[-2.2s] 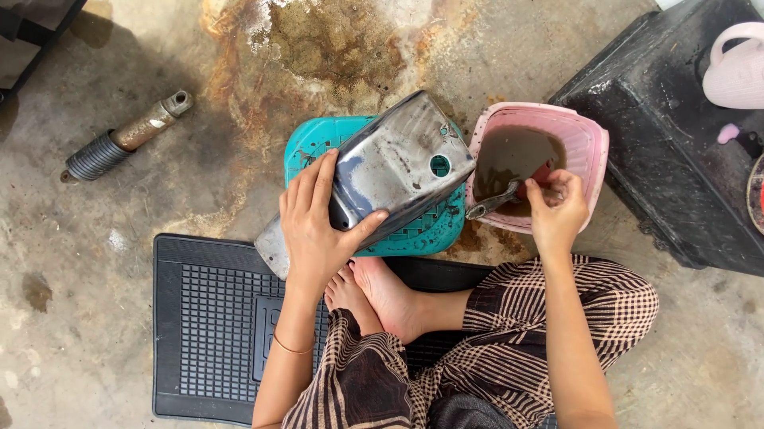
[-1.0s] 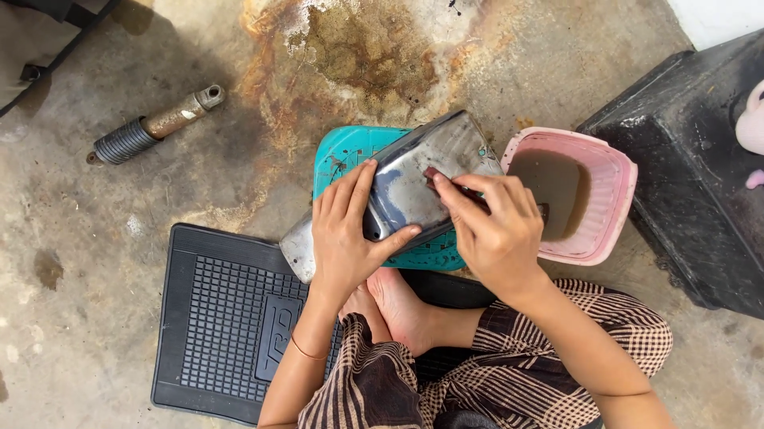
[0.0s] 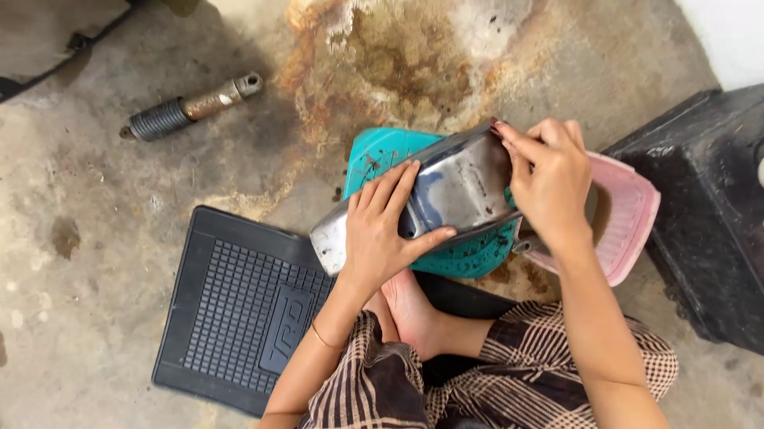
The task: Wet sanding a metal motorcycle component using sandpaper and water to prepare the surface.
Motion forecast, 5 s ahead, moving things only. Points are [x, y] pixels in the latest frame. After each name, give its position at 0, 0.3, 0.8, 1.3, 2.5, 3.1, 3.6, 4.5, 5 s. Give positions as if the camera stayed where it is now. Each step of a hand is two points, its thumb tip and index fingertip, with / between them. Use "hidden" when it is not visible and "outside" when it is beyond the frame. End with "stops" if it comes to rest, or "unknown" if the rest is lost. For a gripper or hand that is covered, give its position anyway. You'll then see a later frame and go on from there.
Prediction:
metal motorcycle fender: [430, 193] [428, 195] [433, 196] [439, 198] [449, 192] [449, 192] [450, 193] [446, 193] [444, 195]
folded reddish-brown sandpaper: [498, 126] [477, 151] [516, 128] [565, 165] [593, 223] [604, 232] [608, 230] [506, 177] [500, 164]
right hand: [512, 140]/[499, 131] [497, 165]/[478, 154] [529, 140]/[521, 128] [571, 165]/[568, 153] [611, 227]/[617, 224] [625, 239]/[640, 241] [630, 241]/[640, 243] [532, 177]/[525, 181] [510, 169]/[513, 170]

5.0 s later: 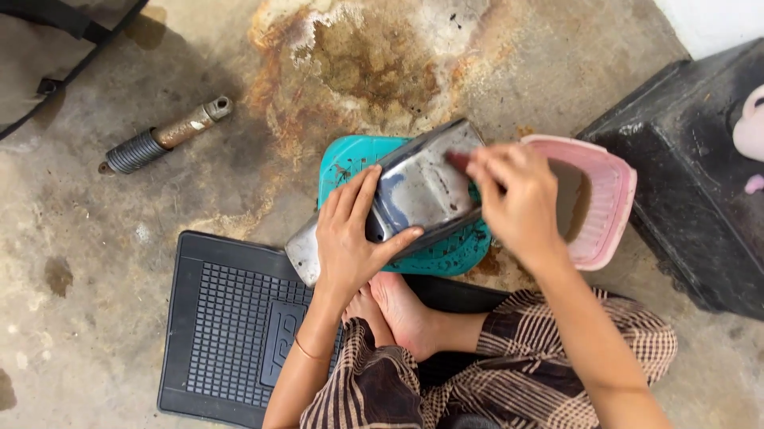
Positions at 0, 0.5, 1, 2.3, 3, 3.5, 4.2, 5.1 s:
metal motorcycle fender: [403, 198] [400, 198] [401, 202] [382, 202] [381, 200] [382, 200] [384, 202] [393, 203]
folded reddish-brown sandpaper: [460, 160] [438, 180] [430, 209] [442, 201] [406, 167] [423, 192] [492, 225] [404, 237]
left hand: [424, 230]/[377, 168] [422, 229]/[375, 167] [424, 234]/[378, 171] [414, 253]/[367, 182] [413, 248]/[366, 183] [413, 246]/[364, 181] [416, 240]/[367, 175] [383, 214]/[372, 171]
right hand: [470, 163]/[474, 165] [447, 187]/[448, 186] [445, 217]/[440, 211] [451, 218]/[453, 203] [416, 184]/[413, 175] [433, 206]/[430, 195] [502, 236]/[504, 225] [426, 256]/[409, 247]

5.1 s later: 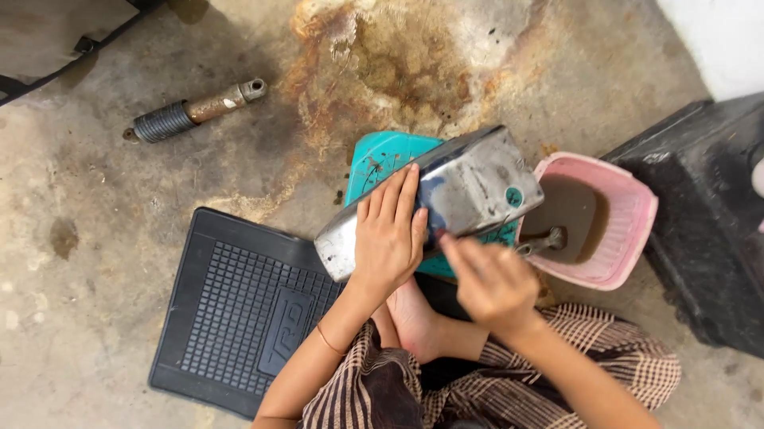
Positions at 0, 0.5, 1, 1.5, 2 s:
metal motorcycle fender: [434, 200] [426, 199] [423, 198] [417, 201] [432, 201]
folded reddish-brown sandpaper: [441, 235] [428, 248] [426, 237] [486, 184] [533, 210]
left hand: [424, 209]/[417, 166] [417, 223]/[412, 178] [412, 221]/[407, 177] [409, 222]/[402, 178] [416, 202]/[416, 163]
right hand: [461, 255]/[445, 245] [452, 267]/[432, 255] [446, 259]/[428, 244] [499, 191]/[497, 179] [527, 194]/[540, 180]

